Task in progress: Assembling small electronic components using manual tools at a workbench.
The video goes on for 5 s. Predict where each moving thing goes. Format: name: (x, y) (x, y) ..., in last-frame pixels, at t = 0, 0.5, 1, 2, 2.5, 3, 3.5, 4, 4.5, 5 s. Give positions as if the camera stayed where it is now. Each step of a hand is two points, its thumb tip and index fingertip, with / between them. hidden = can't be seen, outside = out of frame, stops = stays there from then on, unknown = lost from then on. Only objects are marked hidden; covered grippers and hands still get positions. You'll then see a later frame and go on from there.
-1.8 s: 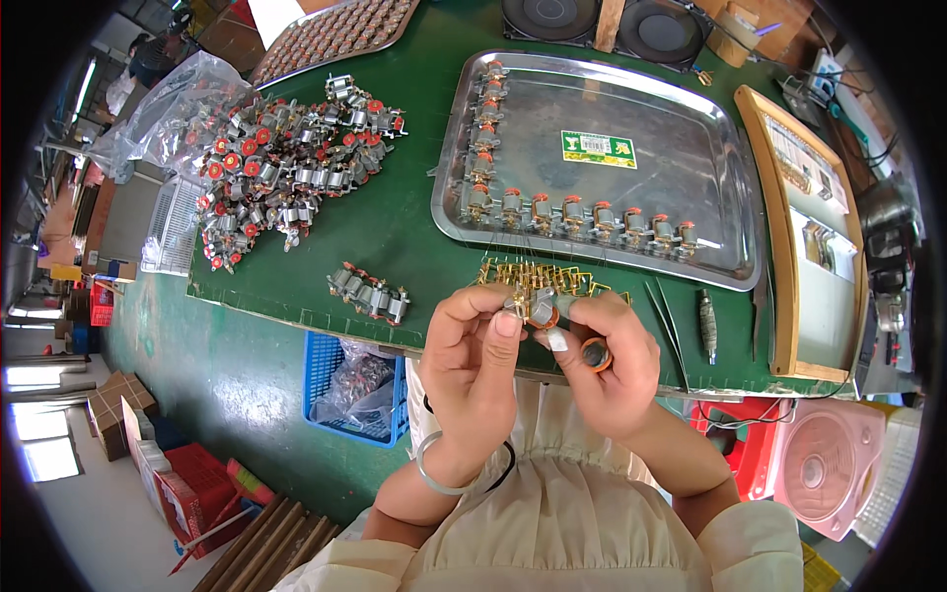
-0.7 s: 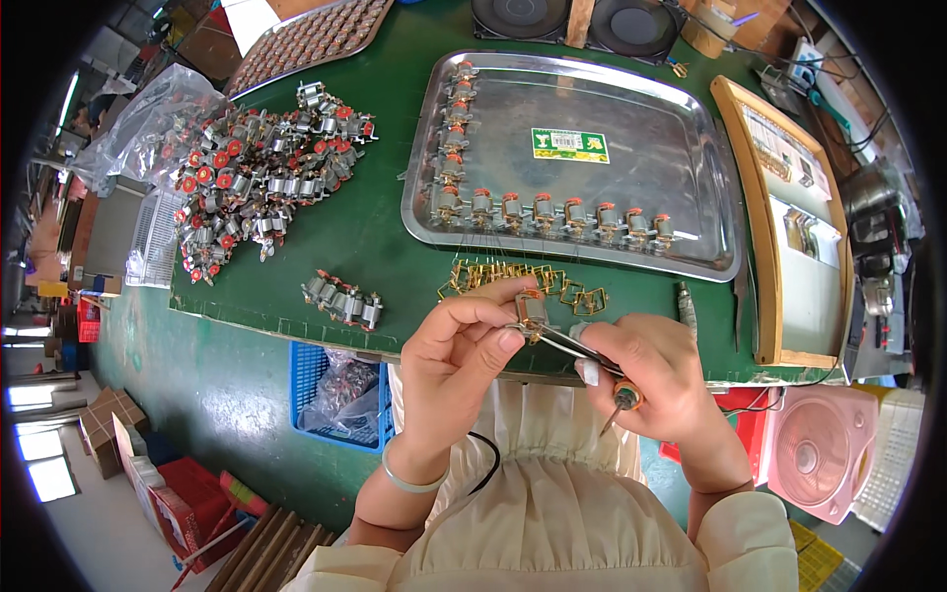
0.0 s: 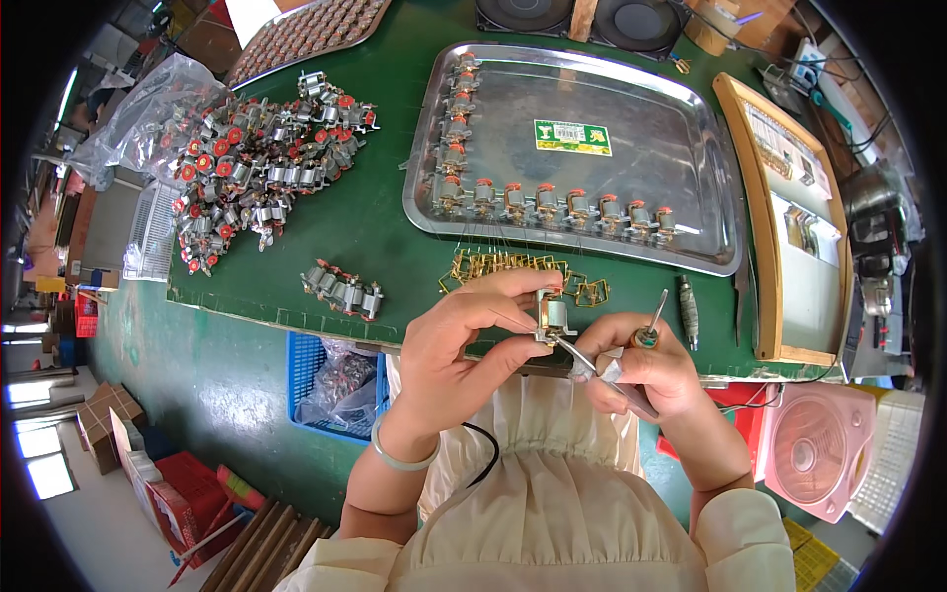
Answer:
orange-handled screwdriver: (645, 336) (678, 333) (715, 353) (704, 331) (721, 267) (725, 262) (490, 361) (448, 322) (492, 317) (515, 342)
metal tweezers: (595, 370) (633, 306) (648, 322) stops
metal component with red cap: (552, 315) (519, 288) (538, 293) (629, 315) (701, 234) (687, 231) stops
metal component with red cap: (370, 302) (370, 302) (370, 302) (370, 302) (370, 302) (370, 302) (423, 307) (400, 300) (400, 324) (457, 312)
left hand: (542, 345)/(530, 315) (530, 319)/(508, 251) (545, 320)/(528, 316) (622, 342)/(608, 317) (610, 330)/(556, 238) (358, 316)/(355, 262) (399, 328)/(393, 287) (388, 325)/(388, 284) (417, 341)/(391, 307) (452, 332)/(444, 290)
right hand: (611, 363)/(584, 365) (660, 328)/(675, 305) (676, 340)/(691, 311) (686, 330)/(695, 297) (724, 274)/(719, 249) (717, 263)/(717, 229) (473, 363)/(455, 311) (436, 346)/(438, 312) (431, 349)/(426, 312) (491, 329)/(473, 298)

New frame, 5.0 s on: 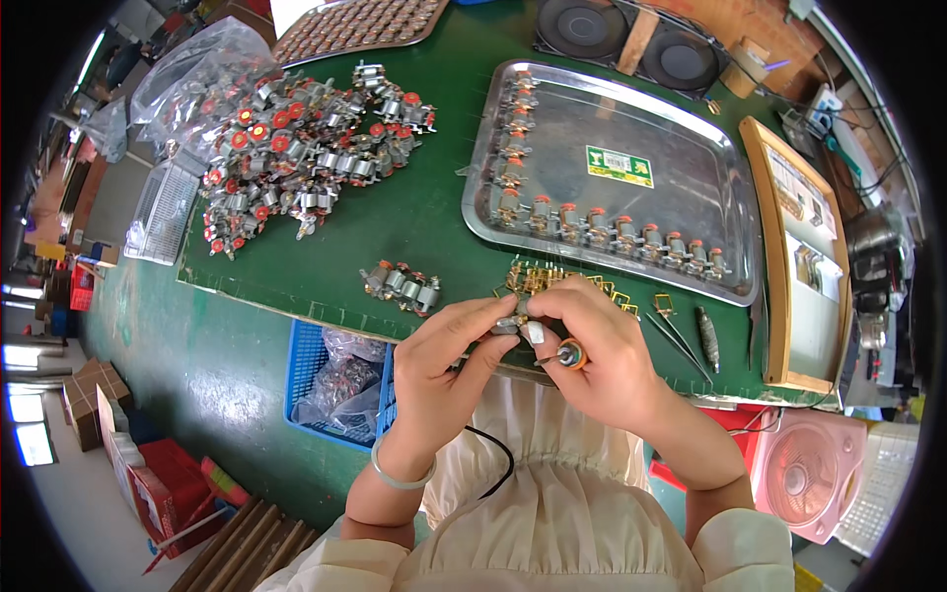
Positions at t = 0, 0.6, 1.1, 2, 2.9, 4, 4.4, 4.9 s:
orange-handled screwdriver: (570, 354) (704, 337) (696, 335) (702, 332) (709, 361) (657, 334) (643, 324) (593, 381)
metal tweezers: (679, 346) (679, 346) (667, 317) (664, 347) (692, 329) (700, 339) stops
metal component with red cap: (512, 321) (498, 302) (479, 297) (476, 299) (485, 299) (582, 342) (568, 330) (507, 309)
gold square coil frame: (663, 303) (663, 303) (663, 303) (669, 317) (655, 312) (591, 333) (570, 332) (511, 313)
left hand: (504, 340)/(505, 298) (505, 318)/(480, 275) (488, 314)/(463, 280) (484, 318)/(463, 284) (471, 309)/(468, 286) (571, 344)/(567, 321) (554, 334)/(550, 312) (497, 324)/(483, 268)
right hand: (544, 340)/(537, 308) (674, 331)/(680, 300) (690, 331)/(694, 306) (703, 325)/(698, 301) (705, 361)/(717, 350) (611, 340)/(607, 290) (596, 332)/(594, 285) (582, 387)/(591, 348)

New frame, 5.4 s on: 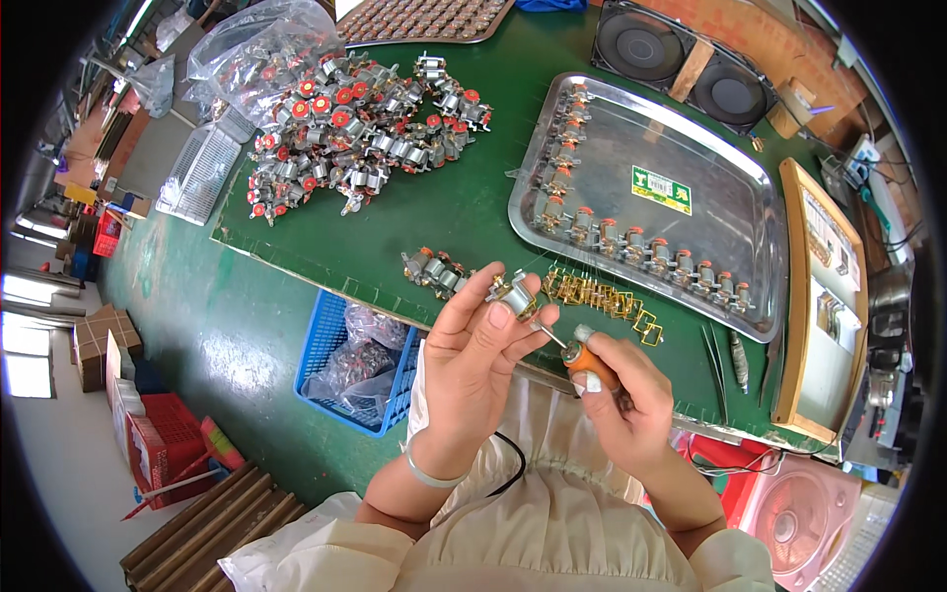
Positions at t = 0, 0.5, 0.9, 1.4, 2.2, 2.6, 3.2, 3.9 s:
orange-handled screwdriver: (586, 364) (583, 377) (585, 370) (579, 354) (665, 305) (645, 298) (636, 299) (647, 291)
metal component with red cap: (515, 297) (523, 303) (520, 301) (517, 297) (584, 338) stops
right hand: (582, 382)/(589, 336) (600, 377)/(579, 347) (609, 372)/(584, 365) (618, 334)/(581, 376) (671, 320)/(697, 247) (655, 315)/(667, 244) (657, 310)/(654, 246) (650, 292)/(655, 231)

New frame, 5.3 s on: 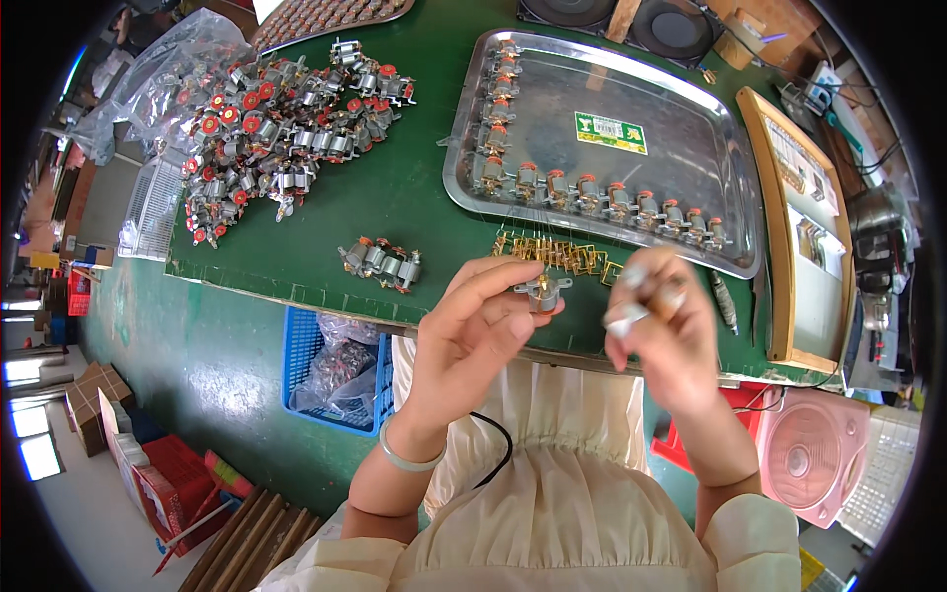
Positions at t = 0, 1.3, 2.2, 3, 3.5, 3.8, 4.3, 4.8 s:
orange-handled screwdriver: (666, 302) (668, 302) (647, 345) (659, 328) (657, 330) (659, 328) (669, 324) (730, 319)
metal component with red cap: (542, 292) (560, 310) (566, 309) (576, 314) (579, 300) (582, 294) (601, 294) (581, 274)
gold square coil frame: hidden (560, 311) (561, 305) (572, 309) (572, 300) (574, 294) (595, 290) (579, 274)
left hand: (531, 314)/(537, 267) (522, 295)/(554, 268) (541, 308)/(546, 286) (551, 310)/(559, 288) (562, 308)/(563, 288) (560, 305)/(555, 283) (569, 296)/(566, 268) (554, 272)/(562, 252)
right hand: (609, 308)/(623, 278) (615, 298)/(608, 276) (588, 342)/(580, 313) (606, 327)/(590, 314) (596, 331)/(584, 300) (614, 316)/(602, 279) (610, 336)/(615, 294) (715, 314)/(733, 295)

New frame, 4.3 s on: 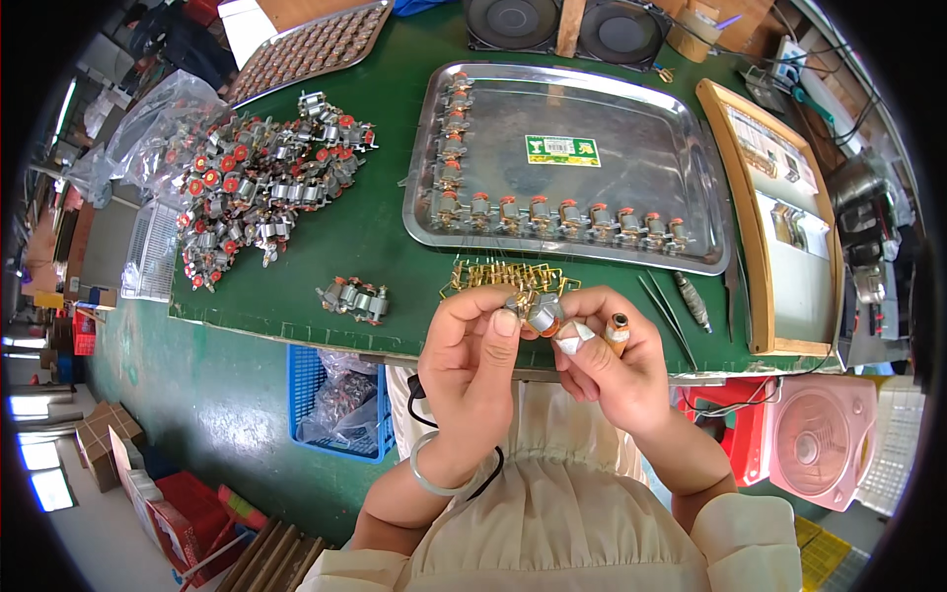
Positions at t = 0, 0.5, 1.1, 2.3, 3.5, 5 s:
orange-handled screwdriver: (616, 332) (697, 316) (658, 378) (687, 338) (692, 347) (672, 367)
metal tweezers: (667, 315) (667, 315) (667, 315) (654, 307) (645, 362) (657, 294)
grey tape-wrapped tool: (692, 300) (681, 286) (631, 342) (725, 292) stops
metal component with red cap: (540, 312) (522, 296) (573, 300) (567, 300) (573, 300) (609, 323)
gold square coil frame: (534, 309) (520, 295) (572, 300) (567, 300) (571, 300) (607, 323)
left hand: (504, 318)/(502, 292) (494, 297)/(503, 278) (546, 304)/(554, 284) (548, 306)/(549, 294) (573, 334)/(557, 304) (602, 354)/(597, 327)
right hand: (555, 351)/(558, 310) (681, 314)/(697, 291) (622, 353)/(645, 331) (658, 334)/(669, 313) (651, 364)/(633, 358) (638, 349)/(642, 331)

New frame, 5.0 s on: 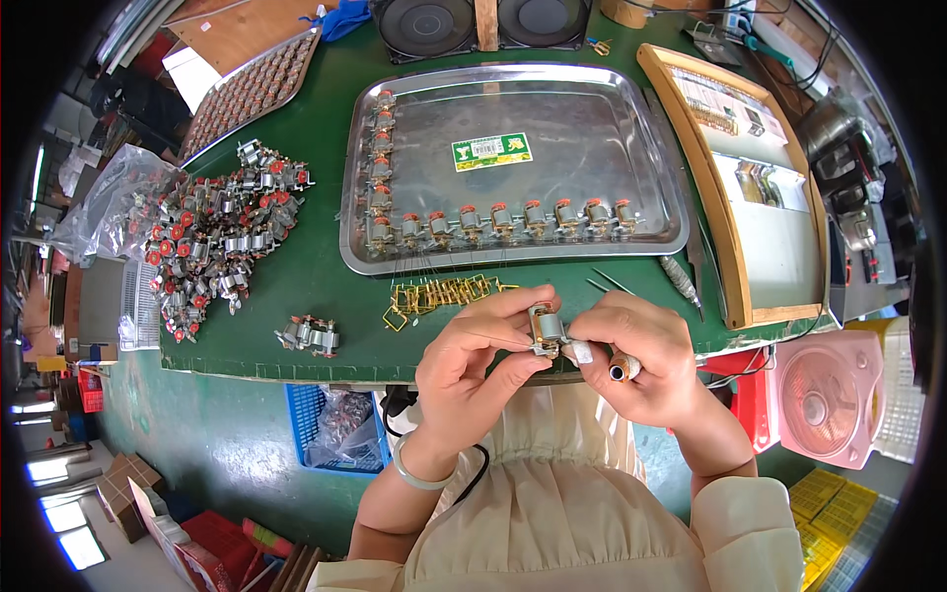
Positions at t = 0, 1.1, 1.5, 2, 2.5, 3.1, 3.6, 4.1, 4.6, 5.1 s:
orange-handled screwdriver: (623, 367) (638, 371) (685, 312) (657, 353) (674, 225) (651, 229) (684, 225) (687, 232) (648, 286) hidden
grey tape-wrapped tool: (681, 281) (586, 335) (635, 298) (667, 286) stops
metal component with red cap: (546, 330) (523, 309) (540, 309) (605, 320) (650, 216) (647, 220) (651, 217) (651, 215) (640, 217) (640, 217)
gold square coil frame: (543, 330) (522, 309) (539, 309) hidden hidden hidden hidden hidden hidden hidden
left hand: (543, 363)/(528, 338) (533, 331)/(528, 322) (553, 336)/(535, 320) (604, 362)/(580, 303) (488, 336)/(442, 287) (439, 337)/(408, 306) (403, 335)/(377, 305) (370, 339)/(348, 313) (326, 353)/(321, 326) (325, 352)/(319, 327)
right hand: (586, 351)/(581, 334) (594, 351)/(603, 329) (645, 318)/(650, 308) (656, 332)/(651, 311) (686, 225)/(680, 217) (666, 231)/(649, 212) (689, 226)/(680, 212) (691, 228)/(679, 213) (637, 286)/(608, 247) (343, 355)/(347, 327)

